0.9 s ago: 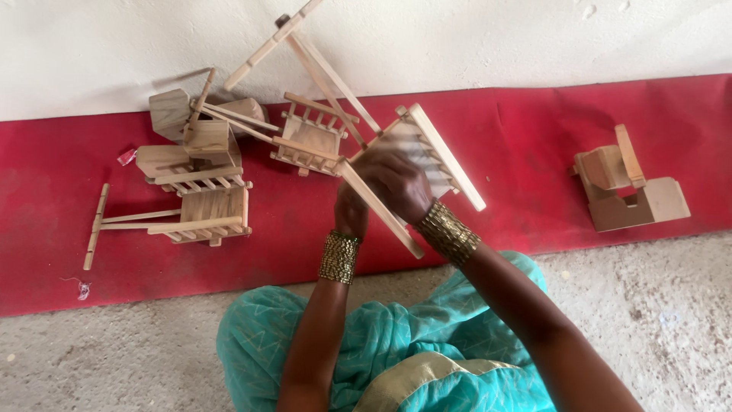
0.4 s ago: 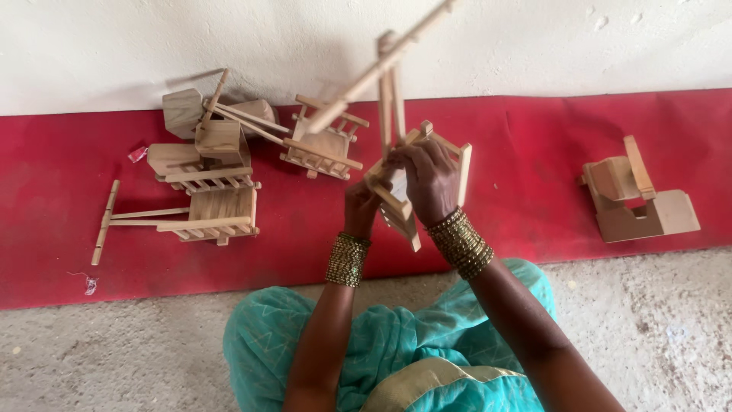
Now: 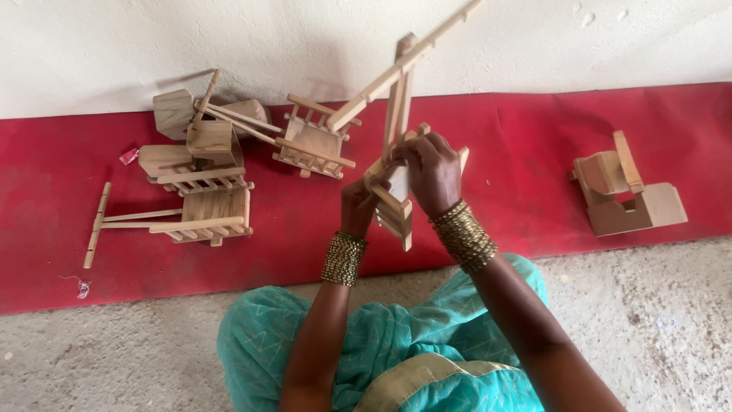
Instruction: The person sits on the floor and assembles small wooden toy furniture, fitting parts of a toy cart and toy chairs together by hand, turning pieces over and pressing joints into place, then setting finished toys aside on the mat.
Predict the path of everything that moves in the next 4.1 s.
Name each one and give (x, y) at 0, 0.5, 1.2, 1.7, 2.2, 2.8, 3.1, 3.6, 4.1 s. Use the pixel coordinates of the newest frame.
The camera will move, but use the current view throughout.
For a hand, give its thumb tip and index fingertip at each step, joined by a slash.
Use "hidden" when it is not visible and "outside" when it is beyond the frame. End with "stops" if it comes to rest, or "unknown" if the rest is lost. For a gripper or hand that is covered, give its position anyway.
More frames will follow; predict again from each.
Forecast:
wooden toy cart with long shaft and yoke: (409, 177) (407, 183) (403, 183) (404, 185) (408, 192) (407, 195) (412, 196) (414, 198) (409, 192)
left hand: (382, 186)/(385, 182) (381, 185)/(386, 185) (379, 185)/(384, 184) (378, 185)/(383, 184) (381, 185)/(388, 190) (376, 188)/(385, 191) (381, 191)/(387, 196) (385, 194)/(392, 197) (379, 190)/(387, 192)
right hand: (402, 145)/(404, 148) (393, 160)/(394, 159) (401, 151)/(403, 153) (396, 151)/(403, 154) (392, 139)/(395, 141) (393, 167)/(394, 158) (389, 158)/(388, 156) (408, 67)/(404, 76) (411, 81)/(400, 96)

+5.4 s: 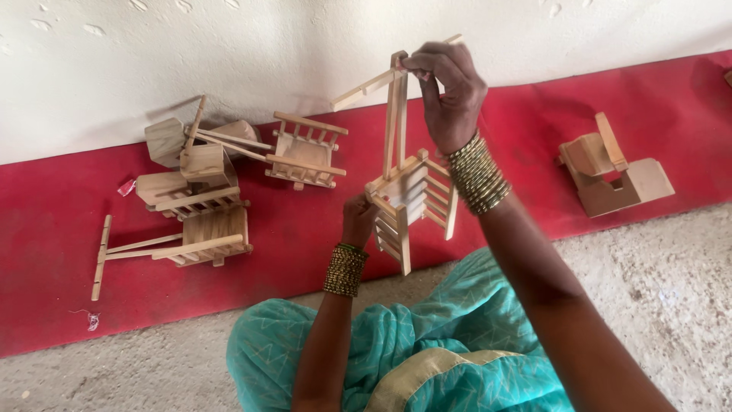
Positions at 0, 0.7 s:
wooden toy cart with long shaft and yoke: (408, 195) (391, 189)
left hand: (378, 201)/(383, 200) (359, 193)/(365, 195)
right hand: (415, 63)/(409, 62) (460, 64)/(445, 73)

